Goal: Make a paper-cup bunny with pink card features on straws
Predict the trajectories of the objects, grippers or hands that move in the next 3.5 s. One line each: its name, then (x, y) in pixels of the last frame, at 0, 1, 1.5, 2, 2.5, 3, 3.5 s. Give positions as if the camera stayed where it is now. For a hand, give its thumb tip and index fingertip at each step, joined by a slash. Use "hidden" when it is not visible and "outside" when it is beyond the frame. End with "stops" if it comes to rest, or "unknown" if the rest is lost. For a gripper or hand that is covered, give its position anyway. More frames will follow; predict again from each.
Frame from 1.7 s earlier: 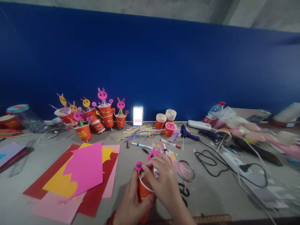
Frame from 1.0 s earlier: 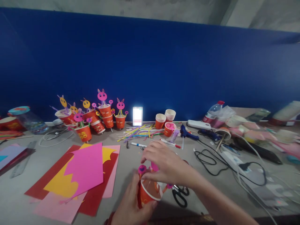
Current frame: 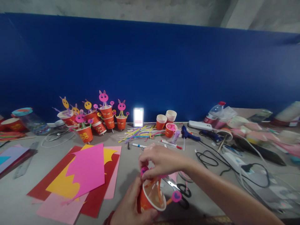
red cup bunny with pink face and orange straws: (151, 197) (149, 192) (149, 193) (144, 190) (139, 185) stops
left hand: (156, 212)/(150, 176) (150, 202)/(143, 168) (150, 203)/(145, 170) (141, 195)/(133, 170) (142, 186)/(136, 165) (141, 187)/(133, 166) (141, 186)/(132, 166)
right hand: (143, 179)/(144, 172) (145, 173)/(143, 162) (142, 175)/(143, 169) (142, 157)/(139, 145) (155, 170)/(157, 174) (153, 167)/(156, 173) (151, 171)/(152, 169)

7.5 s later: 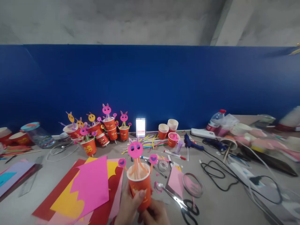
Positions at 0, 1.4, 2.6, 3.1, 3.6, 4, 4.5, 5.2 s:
red cup bunny with pink face and orange straws: (140, 183) (139, 175) (136, 173) (138, 174) (138, 175) (138, 174) (138, 174) (150, 147)
red cup bunny with pink face and green straws: (89, 146) (89, 146) (89, 146) (89, 146) (89, 146) (89, 146) (86, 144) (127, 172)
left hand: (145, 188)/(145, 185) (137, 180)/(135, 164) (136, 175)/(136, 164) (83, 143)/(79, 142) unknown

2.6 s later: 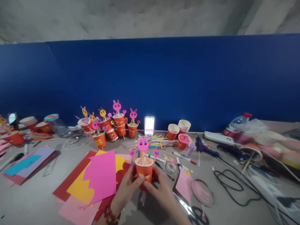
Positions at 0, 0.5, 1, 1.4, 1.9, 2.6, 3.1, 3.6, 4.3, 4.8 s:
red cup bunny with pink face and orange straws: (144, 172) (146, 174) (145, 175) (146, 174) (146, 174) (160, 149) (150, 157) (150, 158) (149, 157) (152, 158)
red cup bunny with pink face and green straws: (99, 139) (100, 140) (100, 140) (100, 140) (98, 138) (135, 171) (136, 172) (137, 173) stops
left hand: (144, 175)/(144, 163) (95, 137)/(91, 135) unknown
right hand: (145, 181)/(146, 167) (147, 182)/(148, 168) (146, 184)/(147, 170) (146, 183)/(147, 169) (146, 183)/(147, 169) (156, 161)/(162, 146) (148, 168)/(152, 155) stops

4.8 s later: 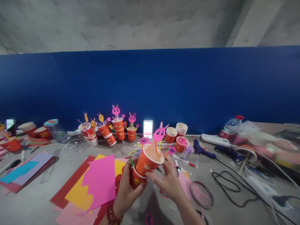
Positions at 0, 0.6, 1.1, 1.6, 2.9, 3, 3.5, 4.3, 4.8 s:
red cup bunny with pink face and orange straws: (150, 159) (153, 161) (154, 169) (142, 164) stops
red cup bunny with pink face and green straws: (138, 176) (139, 176) (124, 171) (132, 178) (156, 186) (157, 184) (152, 186) (153, 202) (157, 204)
round pink card paw with blue heart: hidden hidden hidden hidden (138, 167) (138, 165) (134, 161) (148, 165) (152, 169)
left hand: (143, 180)/(134, 160) (144, 180)/(134, 161) (127, 170)/(120, 159) (136, 184)/(126, 167) (135, 167)/(137, 169) (135, 168)/(136, 166) (151, 192)/(132, 165) (138, 198)/(144, 176) (151, 206)/(150, 175)
right hand: (147, 171)/(149, 158) (148, 171)/(150, 157) (152, 172)/(154, 169) (144, 181)/(146, 166) (156, 190)/(159, 171) (156, 189)/(159, 170) (152, 192)/(154, 171) (153, 170)/(154, 169) (154, 170)/(157, 173)

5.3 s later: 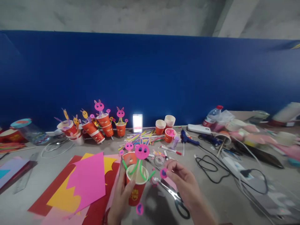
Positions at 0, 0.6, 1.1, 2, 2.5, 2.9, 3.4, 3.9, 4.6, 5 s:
red cup bunny with pink face and green straws: (136, 184) (138, 184) (137, 183) (135, 185) (135, 186) (121, 183) (126, 183) (148, 195) (149, 205) (148, 206)
round pink card paw with blue heart: (164, 173) (157, 170) (155, 169) (154, 169) (154, 170) (137, 163) (141, 164) (171, 195) (177, 215) (177, 219)
round pink card paw with blue heart: (140, 209) (140, 209) (140, 209) (140, 209) (140, 209) (139, 208) (136, 211) (145, 171) (146, 171) (144, 168)
left hand: (133, 176)/(128, 160) (135, 175)/(129, 159) (134, 175)/(127, 158) (133, 178)/(124, 159) (134, 178)/(125, 159) (118, 174)/(114, 161) (122, 174)/(118, 161) (149, 193)/(146, 169) (150, 198)/(154, 178) (148, 198)/(153, 178)
right hand: (167, 169)/(170, 173) (159, 168)/(162, 172) (156, 167)/(161, 171) (151, 167)/(154, 173) (149, 168)/(152, 174) (142, 209)/(139, 203) (144, 213)/(140, 213) (150, 168)/(146, 172) (148, 167)/(145, 172) (147, 170)/(144, 174)

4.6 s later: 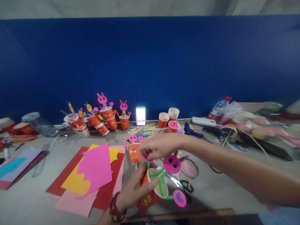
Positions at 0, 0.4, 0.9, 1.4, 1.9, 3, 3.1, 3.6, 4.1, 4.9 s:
red cup bunny with pink face and green straws: (152, 189) (151, 190) (151, 190) (150, 193) (150, 195) (151, 191) (152, 193) (152, 194) (151, 193) (151, 191)
round pink card paw with blue heart: (180, 198) (179, 201) (177, 200) (179, 208) (178, 214) (179, 208) (181, 213) (180, 215) (179, 212) (178, 209)
left hand: (154, 182)/(157, 166) (151, 183)/(156, 166) (150, 183)/(155, 164) (151, 189)/(158, 170) (151, 191)/(160, 175) (155, 193)/(159, 174) (157, 196)/(160, 175) (156, 198)/(161, 177) (155, 194)/(160, 176) (155, 192)/(159, 175)
right hand: (151, 156)/(148, 160) (150, 158)/(148, 162) (149, 159)/(143, 159) (151, 164)/(150, 162) (151, 170)/(151, 165) (149, 172)/(154, 166) (152, 176)/(154, 166) (153, 179)/(155, 167) (155, 177)/(155, 165) (149, 173)/(153, 165)

